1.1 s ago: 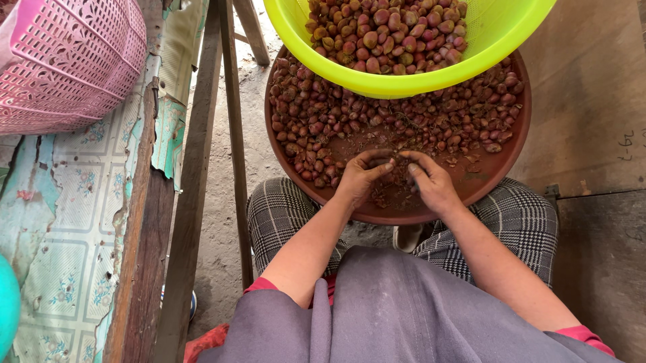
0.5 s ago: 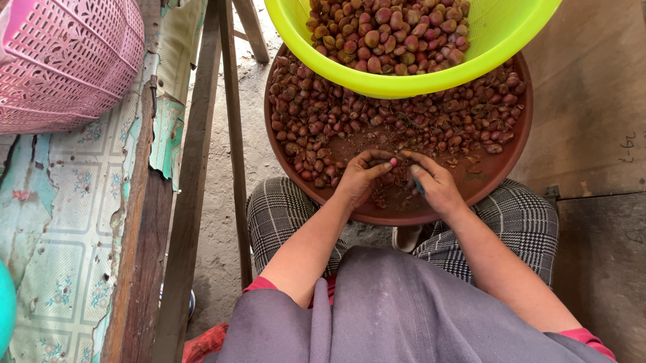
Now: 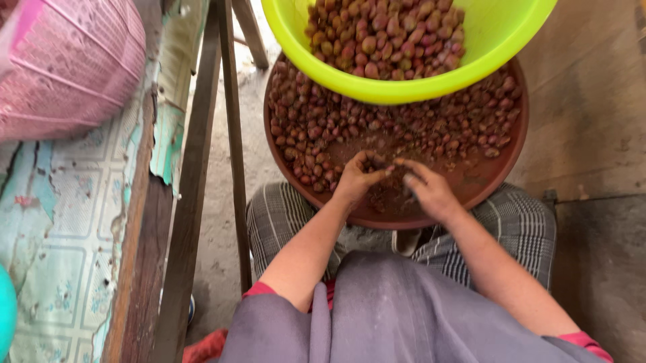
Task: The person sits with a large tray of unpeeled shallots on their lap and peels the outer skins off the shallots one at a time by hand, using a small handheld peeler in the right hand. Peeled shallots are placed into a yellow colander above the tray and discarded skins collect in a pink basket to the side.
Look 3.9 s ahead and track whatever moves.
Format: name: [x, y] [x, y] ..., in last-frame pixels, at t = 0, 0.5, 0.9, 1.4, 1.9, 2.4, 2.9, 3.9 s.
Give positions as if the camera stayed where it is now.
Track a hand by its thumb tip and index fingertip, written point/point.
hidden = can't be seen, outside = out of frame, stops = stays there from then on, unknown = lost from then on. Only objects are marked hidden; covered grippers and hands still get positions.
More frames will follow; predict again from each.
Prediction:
small red shallot: hidden hidden hidden [379, 184] [389, 183] [390, 183] [384, 172] [385, 176]
left hand: [386, 172]/[380, 161] [424, 128]/[429, 124] [364, 160]/[362, 150] [379, 184]/[374, 178] [382, 182]/[382, 175] [386, 186]/[385, 176] [382, 176]/[376, 169] [382, 177]/[378, 166]
right hand: [406, 175]/[401, 162] [411, 170]/[407, 159] [419, 170]/[416, 157] [389, 191]/[388, 180] [392, 191]/[395, 175] [397, 178]/[398, 174] [398, 181]/[395, 163] [399, 179]/[392, 168]

